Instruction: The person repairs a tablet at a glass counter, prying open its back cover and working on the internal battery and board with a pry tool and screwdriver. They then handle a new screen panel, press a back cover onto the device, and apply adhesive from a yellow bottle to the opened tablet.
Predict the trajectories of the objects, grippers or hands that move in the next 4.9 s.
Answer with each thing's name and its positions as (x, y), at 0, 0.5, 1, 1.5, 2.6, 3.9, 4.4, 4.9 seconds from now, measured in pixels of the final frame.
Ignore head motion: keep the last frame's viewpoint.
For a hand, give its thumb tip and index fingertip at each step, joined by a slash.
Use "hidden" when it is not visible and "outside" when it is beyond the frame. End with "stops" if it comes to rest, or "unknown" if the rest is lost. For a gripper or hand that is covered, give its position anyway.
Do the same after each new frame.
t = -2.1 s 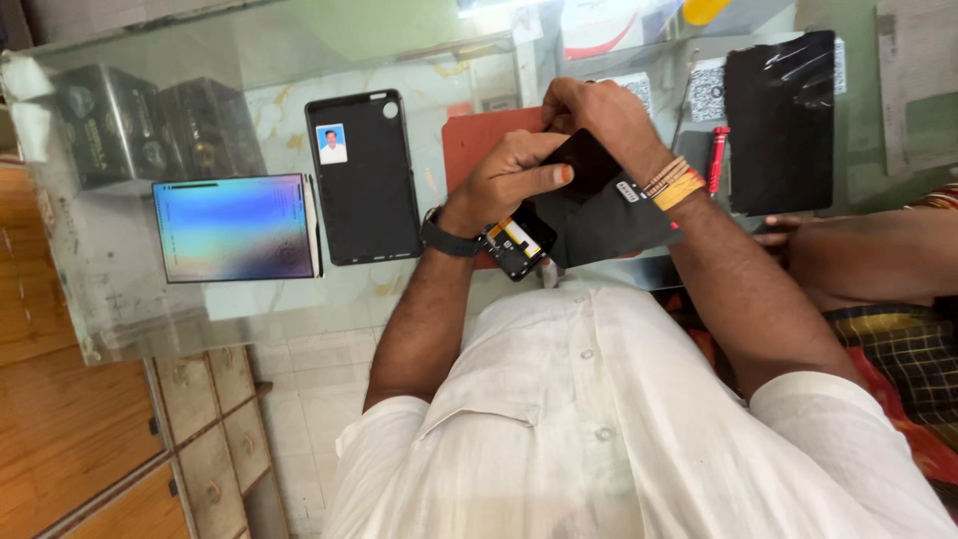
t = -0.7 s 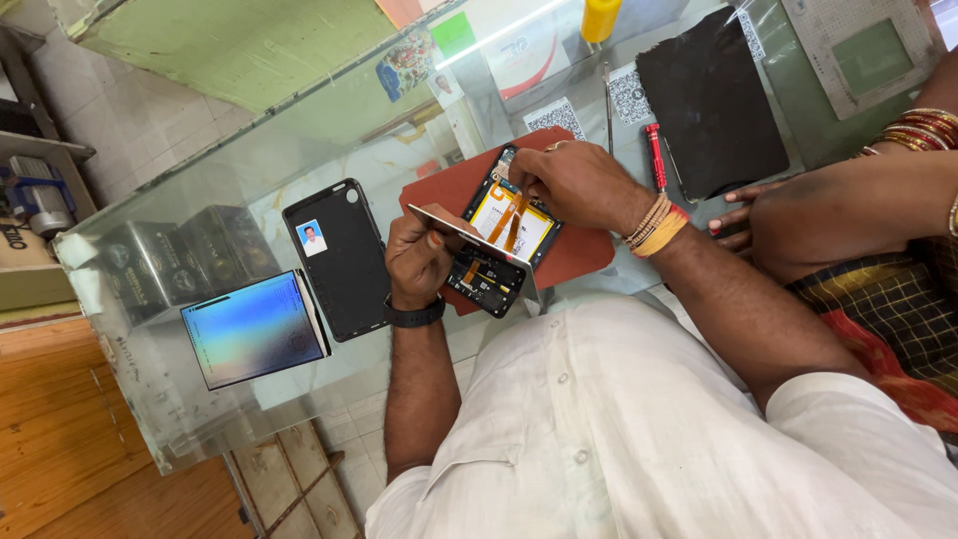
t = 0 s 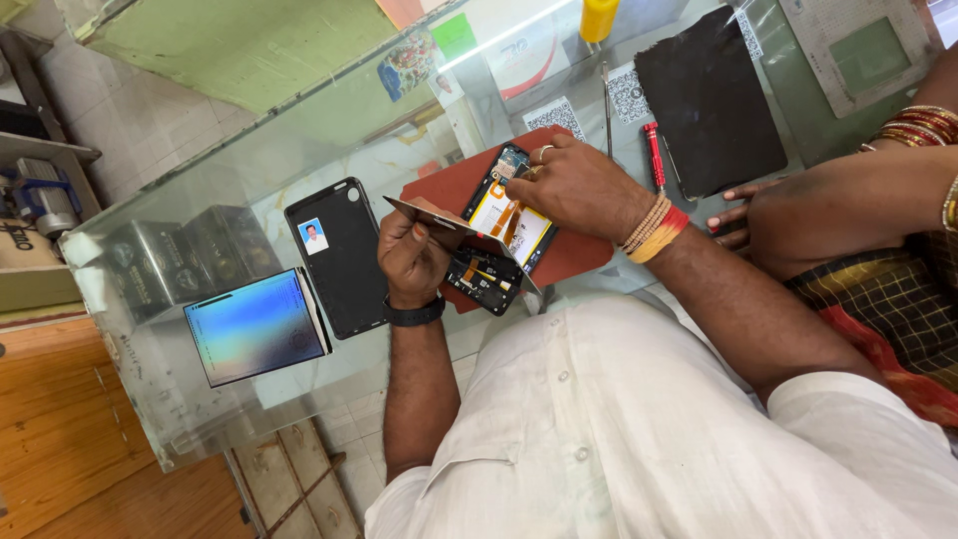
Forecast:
screen panel with orange flex cable: (461, 237) (466, 239) (460, 239) (402, 326) (335, 261) (383, 256) (348, 276) (340, 284)
black tablet case with photo: (344, 258) (344, 258) (344, 258) (344, 258) (344, 258) (242, 255) (153, 340) (197, 314)
left hand: (414, 225)/(442, 219) (420, 227)/(449, 206) (413, 223)/(440, 211) (386, 299)/(387, 280) (251, 381)/(227, 353) (244, 336)/(238, 333) (186, 400)/(175, 395) (221, 385)/(217, 378)
right hand: (529, 201)/(524, 192) (519, 192)/(508, 185) (525, 177)/(504, 173) (499, 246)/(489, 235) (375, 309)/(369, 291) (416, 320)/(423, 317) (387, 331)/(390, 327) (382, 337)/(377, 326)

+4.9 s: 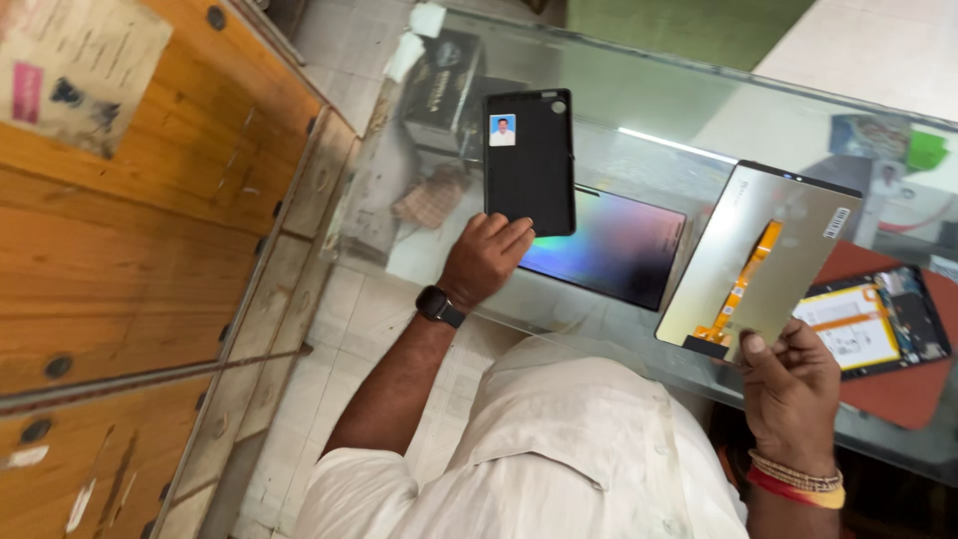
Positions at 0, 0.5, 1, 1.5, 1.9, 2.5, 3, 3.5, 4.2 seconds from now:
screen panel with orange flex cable: (760, 262) (798, 265) (711, 196) (695, 196) (717, 230) (704, 234) (702, 245) (694, 250) (678, 237)
black tablet case with photo: (530, 163) (564, 174) (492, 198) stops
iridescent display panel: (602, 246) (602, 246) (602, 246) (641, 263) (649, 251) (619, 226) stops
left hand: (521, 242)/(526, 233) (557, 251)/(564, 240) (491, 272)/(496, 259) (572, 278)/(585, 263) (626, 241)/(629, 207) (676, 239)/(677, 226) (671, 253)/(673, 237) (666, 255)/(669, 242) (647, 234)/(650, 228)
right hand: (752, 336)/(758, 323) (796, 333)/(802, 319) (737, 259)/(739, 244) (722, 256)/(724, 242) (741, 290)/(742, 283) (717, 296)/(719, 289) (725, 303)/(724, 292) (724, 313)/(718, 299) (730, 319)/(733, 299)

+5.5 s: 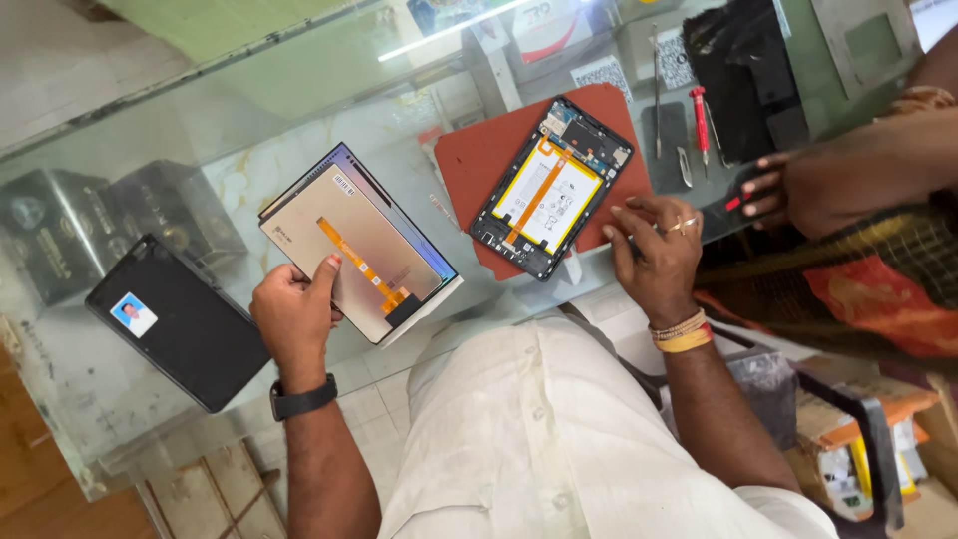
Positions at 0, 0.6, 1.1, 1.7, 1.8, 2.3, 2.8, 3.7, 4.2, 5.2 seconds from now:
opened tablet with exposed battery: (551, 189) (551, 189) (551, 189) (551, 189) (551, 189) (551, 189) (556, 181) (560, 184) (558, 192) (567, 159)
left hand: (335, 257)/(323, 286) (337, 240)/(318, 280) (337, 239)/(317, 280) (339, 242)/(316, 285) (334, 244)/(313, 281) (455, 254)/(434, 267) (582, 246)/(555, 199) (580, 194)/(530, 124) (574, 178)/(529, 145) (617, 156)/(623, 124)
right hand: (608, 227)/(613, 210) (558, 174)/(570, 115) (562, 165)/(582, 115) (619, 150)/(635, 117) (652, 125)/(658, 104) (683, 82)/(686, 75) (603, 127)/(596, 113) (613, 153)/(625, 128) (614, 152)/(623, 117) (685, 145)/(699, 124)

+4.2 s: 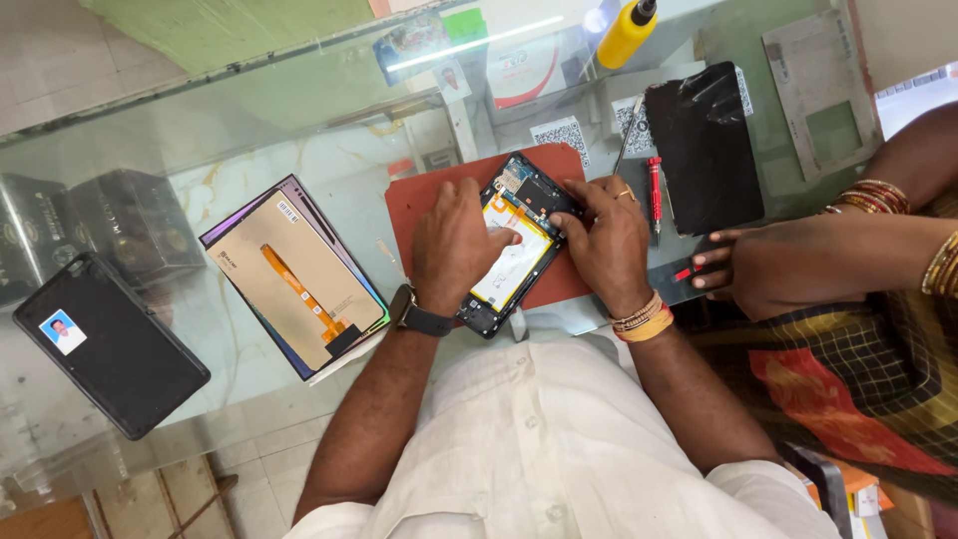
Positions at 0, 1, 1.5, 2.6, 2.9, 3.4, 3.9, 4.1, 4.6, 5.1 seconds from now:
opened tablet with exposed battery: (506, 247) (501, 222) (482, 204) (506, 266) (512, 265) (520, 261) (492, 266) (469, 268) (478, 275) (478, 263)
small scalpel blade: hidden hidden hidden hidden (554, 191) (531, 166) hidden hidden hidden (636, 231)
left hand: (516, 239)/(473, 202) (547, 231)/(554, 200) (508, 217)/(518, 192) (494, 244)/(493, 227) (510, 240)/(508, 229) (523, 235)/(519, 221) (488, 235)/(484, 216) (460, 239)/(454, 219) (462, 245)/(460, 229) (456, 236)/(454, 223)
right hand: (556, 219)/(567, 185) (626, 220)/(639, 202) (617, 226)/(626, 211) (593, 219)/(600, 206) (558, 197)/(561, 187) (544, 171)/(547, 166) (616, 156)/(626, 152) (639, 169)/(644, 165) (614, 149)/(615, 142) (669, 148)/(675, 149)

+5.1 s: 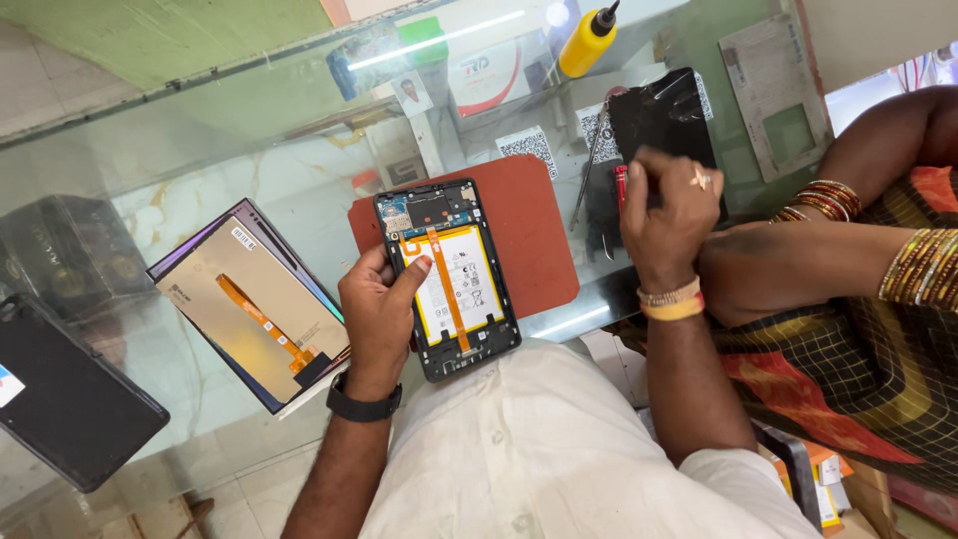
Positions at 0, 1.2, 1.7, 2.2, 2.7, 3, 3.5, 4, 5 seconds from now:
opened tablet with exposed battery: (449, 280) (457, 271) (455, 265) (456, 267) (447, 269) (444, 267) (446, 267) (456, 269) (466, 251)
long metal pry tool: (590, 162) (590, 162) (590, 162) (590, 162) (590, 162) (567, 188) (528, 232) (546, 246) (674, 221)
left hand: (424, 259)/(422, 245) (427, 271)/(397, 238) (423, 270)/(400, 235) (427, 280)/(399, 252) (425, 312)/(409, 296) (427, 306)/(400, 276) (430, 297)/(392, 264) (456, 285)/(450, 272) (472, 280)/(484, 250)
right hand: (634, 163)/(639, 163) (568, 195)/(595, 195) (666, 223)/(675, 227) (600, 208)/(611, 207) (582, 191)/(590, 189) (584, 194)/(596, 195) (524, 267)/(521, 265) (543, 260)/(533, 265) (631, 250)/(620, 252)

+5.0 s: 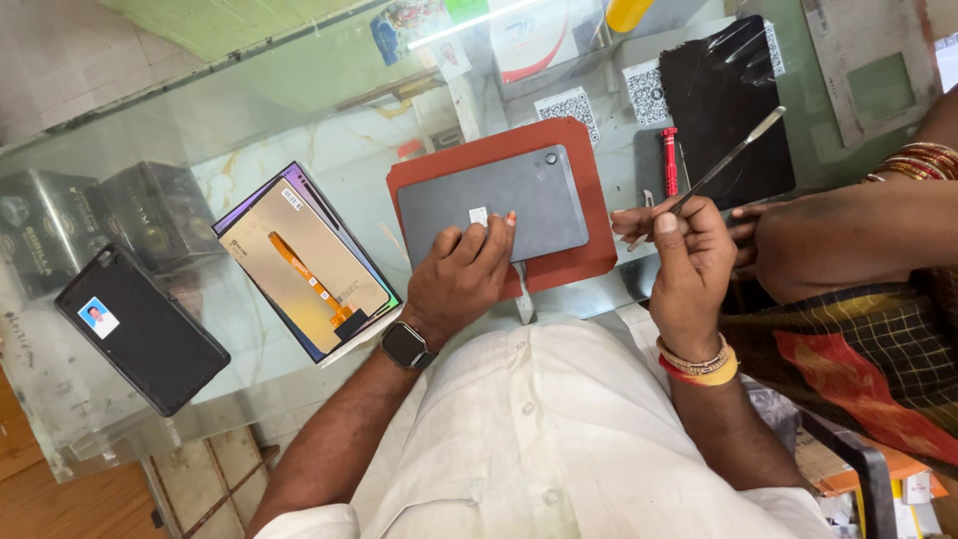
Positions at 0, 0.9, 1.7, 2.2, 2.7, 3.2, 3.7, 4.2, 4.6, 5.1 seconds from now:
opened tablet with exposed battery: (493, 211) (476, 211) (485, 212) (485, 212) (473, 220) (460, 222) (466, 219) (471, 215) (472, 218) (454, 226)
long metal pry tool: (709, 175) (639, 283) (602, 306) (592, 302) (537, 267) (509, 234) (487, 182) (499, 157) (498, 161) (549, 181)
left hand: (498, 241)/(510, 211) (471, 241)/(463, 226) (480, 238)/(434, 171) (483, 239)/(430, 155) (475, 241)/(419, 163) (467, 242)/(414, 171) (472, 240)/(424, 187) (471, 239)/(428, 185) (471, 241)/(428, 189) (466, 270)/(394, 205)
right hand: (665, 212)/(654, 215) (593, 246)/(607, 249) (574, 267)/(590, 278) (568, 264)/(580, 275) (510, 223)/(521, 238) (481, 196)/(492, 211) (454, 153)/(467, 165) (452, 133)/(465, 140) (451, 135)/(466, 144) (494, 144)/(503, 143)

